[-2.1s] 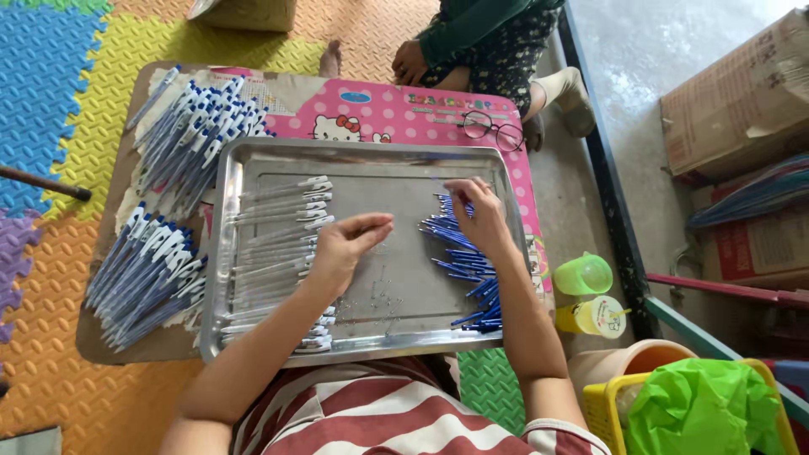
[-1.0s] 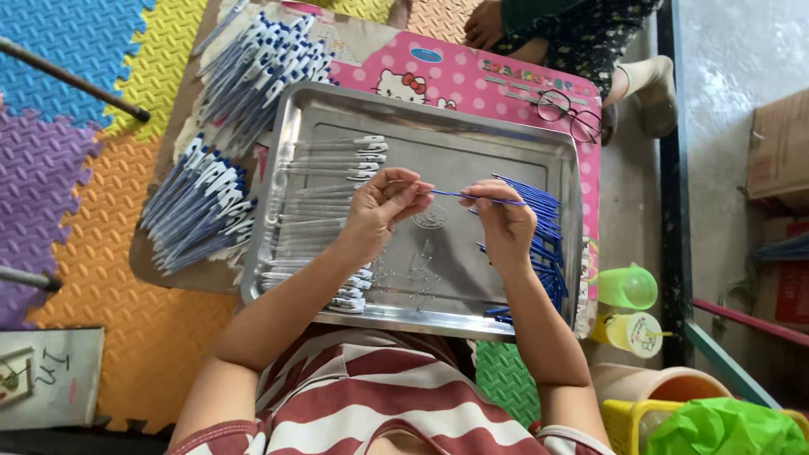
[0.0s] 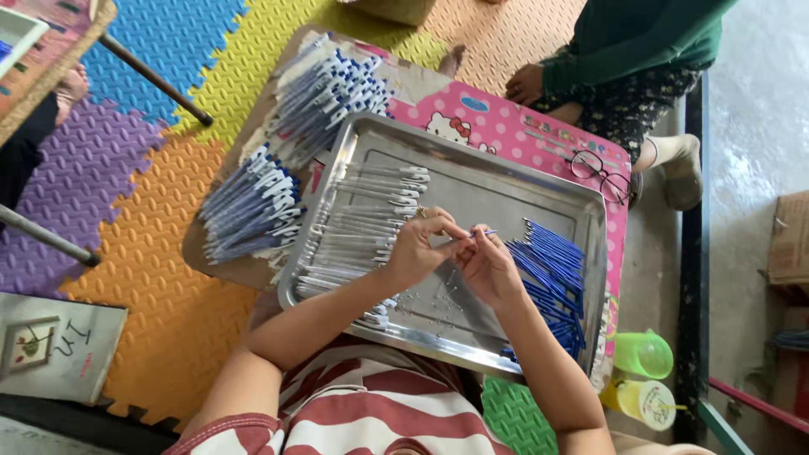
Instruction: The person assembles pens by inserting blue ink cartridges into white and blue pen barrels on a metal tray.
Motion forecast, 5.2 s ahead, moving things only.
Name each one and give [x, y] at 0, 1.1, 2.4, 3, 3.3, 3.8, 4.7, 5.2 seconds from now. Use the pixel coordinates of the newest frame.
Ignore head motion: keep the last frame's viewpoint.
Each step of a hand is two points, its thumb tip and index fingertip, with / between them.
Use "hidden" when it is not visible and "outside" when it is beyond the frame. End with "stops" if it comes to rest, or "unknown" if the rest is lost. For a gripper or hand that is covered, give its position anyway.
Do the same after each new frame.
thin blue ink cartridge: [485, 234] [507, 216] [503, 218] [498, 219] [497, 217] [504, 219] [512, 227] [506, 228]
clear pen barrel with white clip: hidden hidden hidden hidden hidden [428, 178] [456, 235] [465, 246]
left hand: [471, 243]/[467, 234] [412, 234]/[408, 233] [417, 228]/[414, 222] [428, 221]/[422, 215] [432, 200]/[435, 190] [433, 195]/[442, 171] [462, 241]/[474, 225] [465, 255]/[481, 241]
right hand: [481, 233]/[475, 233] [515, 215]/[511, 212] [508, 214]/[504, 213] [503, 215]/[499, 212] [503, 216]/[498, 213] [509, 216]/[504, 213] [512, 223]/[511, 217] [501, 229]/[536, 197]

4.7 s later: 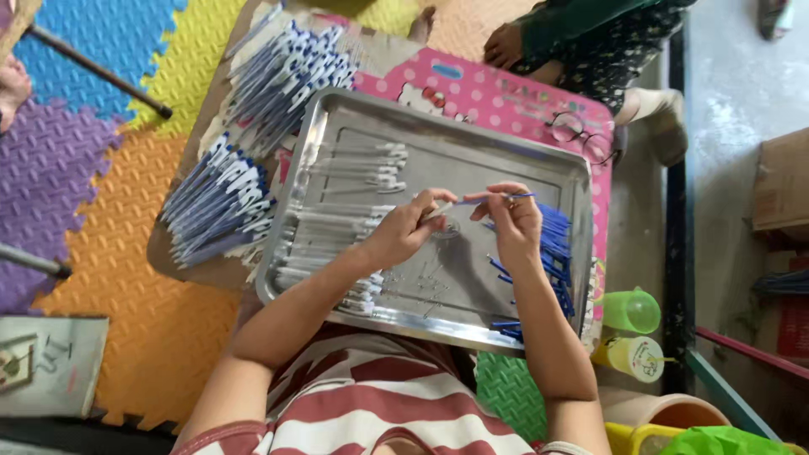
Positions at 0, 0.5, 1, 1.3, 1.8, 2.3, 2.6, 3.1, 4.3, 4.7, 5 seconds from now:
clear pen barrel with white clip: [436, 211] [446, 222] [429, 206] [417, 191] [420, 192] [418, 196] [416, 194] [396, 176] [412, 193] stops
thin blue ink cartridge: hidden hidden hidden hidden hidden [481, 194] [496, 206] [492, 240] stops
left hand: [442, 218]/[454, 199] [447, 232]/[462, 216] [441, 206]/[454, 183] [426, 193]/[439, 167] [426, 195]/[439, 174] [427, 194]/[440, 175] [417, 180]/[435, 171] [395, 161]/[413, 153] [416, 183]/[433, 172] [419, 186]/[436, 175] [425, 193]/[439, 180]
right hand: [494, 194]/[492, 188] [483, 201]/[517, 164] [524, 197]/[518, 168] [530, 250]/[532, 235] [549, 238]/[550, 231] [495, 203]/[496, 197] [502, 207]/[503, 200] [403, 246]/[395, 238] [445, 246]/[438, 240] [435, 262]/[435, 258] [449, 238]/[443, 231]

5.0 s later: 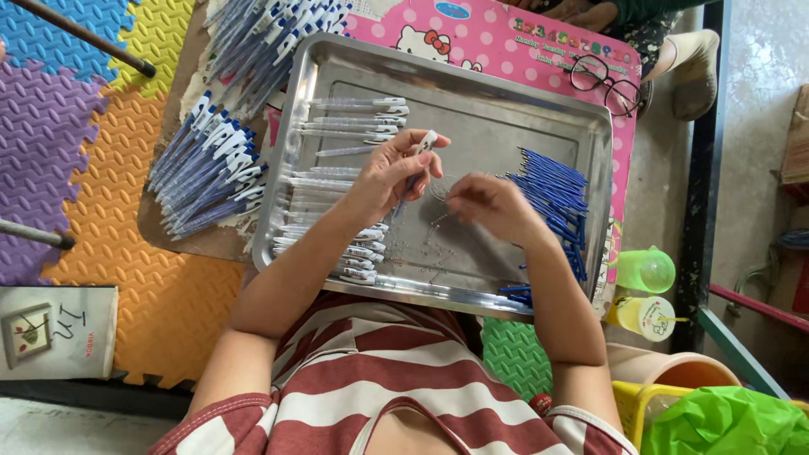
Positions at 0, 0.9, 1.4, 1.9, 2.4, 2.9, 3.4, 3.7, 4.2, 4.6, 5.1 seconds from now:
clear pen barrel with white clip: [418, 161] [417, 157] [424, 157] [420, 157] [424, 156] [439, 180] [438, 179] [457, 196] [459, 201] [465, 193] [467, 187]
blue pen plunger: hidden hidden hidden hidden [548, 238] [478, 195] [492, 178] [505, 177] [489, 182] [492, 178] hidden
left hand: [427, 157]/[443, 140] [439, 165]/[440, 155] [442, 166]/[447, 166] [437, 154]/[448, 155] [438, 158]/[447, 157] [458, 201]/[457, 187] [456, 200]/[458, 186] [464, 210]/[475, 203] [460, 215]/[474, 211] stops
right hand: [454, 205]/[448, 197] [465, 210]/[461, 205] [460, 217]/[456, 213] [528, 240]/[529, 231] [539, 244]/[541, 234] [488, 206]/[491, 194] [524, 176]/[510, 168] [533, 176]/[524, 167] [499, 174]/[492, 171] [495, 176]/[497, 158] [493, 177]/[485, 164]

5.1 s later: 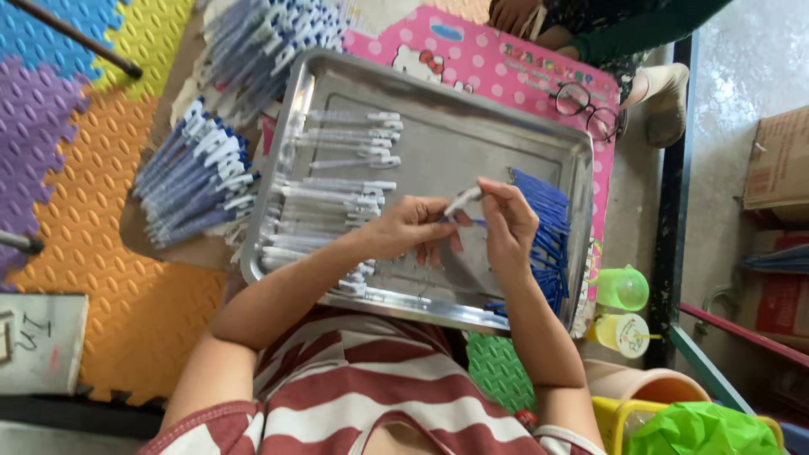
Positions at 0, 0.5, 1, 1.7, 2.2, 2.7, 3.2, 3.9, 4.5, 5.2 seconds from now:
clear pen barrel with white clip: [460, 203] [463, 210] [459, 199] [460, 209] [455, 214] [464, 206] [412, 142] hidden hidden hidden
assembled blue and white pen: hidden hidden outside outside outside outside outside outside outside [213, 12]
left hand: [456, 229]/[466, 227] [457, 233]/[471, 230] [458, 224]/[469, 218] [452, 228]/[465, 219] [447, 223]/[459, 217] [449, 225]/[461, 226] [416, 162]/[431, 145] [271, 78]/[246, 32] [195, 20]/[203, 21] [198, 49]/[204, 22]
right hand: [486, 195]/[478, 182] [491, 189]/[490, 182] [472, 210]/[478, 173] [473, 205]/[460, 175] [486, 192]/[452, 189] [443, 214]/[455, 170] [648, 49]/[714, 8] [486, 199]/[533, 157] [480, 209]/[502, 168] [569, 152]/[567, 139]

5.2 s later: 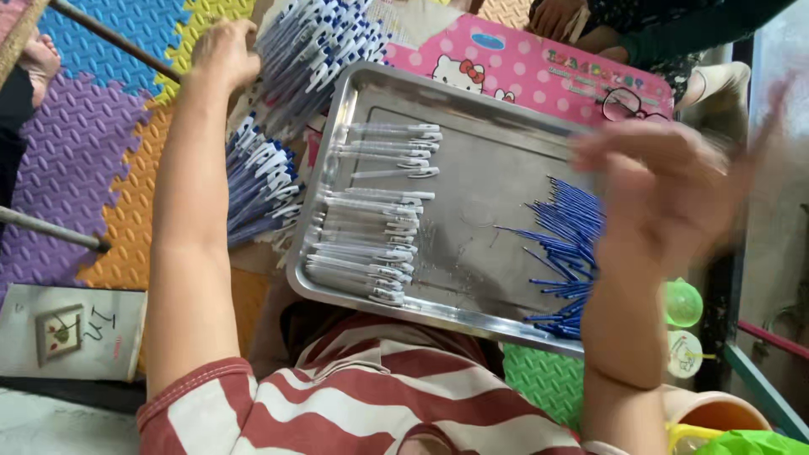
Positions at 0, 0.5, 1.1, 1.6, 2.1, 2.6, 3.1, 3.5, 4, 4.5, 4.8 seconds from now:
thin blue ink cartridge: hidden hidden hidden hidden hidden [580, 168] [553, 194] [555, 218] [543, 214] [517, 204] [524, 193]
left hand: [247, 62]/[253, 37] [281, 50]/[304, 22] [494, 237]/[500, 214] [453, 251]/[449, 239] [469, 248]/[468, 242] [484, 214]/[491, 210] [491, 203]/[492, 180] [480, 183]/[485, 172] [484, 189]/[488, 175] [496, 201]/[492, 181] [494, 206]/[498, 163]
right hand: [614, 160]/[613, 147] [551, 183]/[553, 155] [565, 219]/[569, 207] [568, 213]/[570, 207] [574, 202]/[576, 197] [595, 188]/[587, 171] [549, 198]/[546, 189] [561, 221]/[555, 214] [546, 216]/[541, 212] [509, 204]/[498, 198] [536, 193]/[526, 188]

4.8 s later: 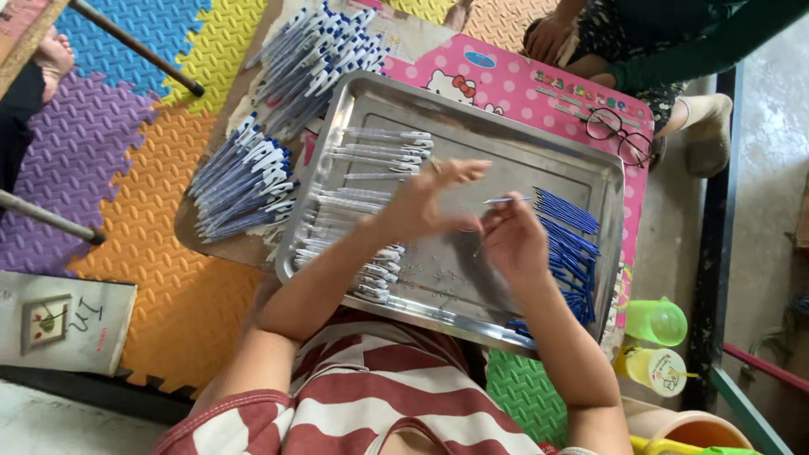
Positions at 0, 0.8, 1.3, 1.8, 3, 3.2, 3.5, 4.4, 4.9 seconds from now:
thin blue ink cartridge: [508, 200] [535, 195] [519, 201] hidden hidden hidden hidden hidden hidden
clear pen barrel with white clip: [379, 176] [460, 185] [485, 204] [486, 196] [477, 197] [486, 204] [491, 211] [494, 223] [492, 216]
left hand: [476, 208]/[482, 167] [463, 187]/[469, 179] [476, 211]/[483, 201] [482, 208]/[483, 196] [480, 210]/[480, 192] [472, 205]/[487, 202] [479, 220]/[499, 216] [487, 241]/[505, 229] [491, 239]/[507, 227]
right hand: [519, 200]/[510, 195] [547, 198]/[536, 191] [524, 199]/[546, 180] [528, 210]/[540, 184] [530, 222]/[533, 212] [541, 220]/[544, 210] [564, 221]/[560, 210] [535, 213]/[529, 193] [525, 213]/[524, 188]

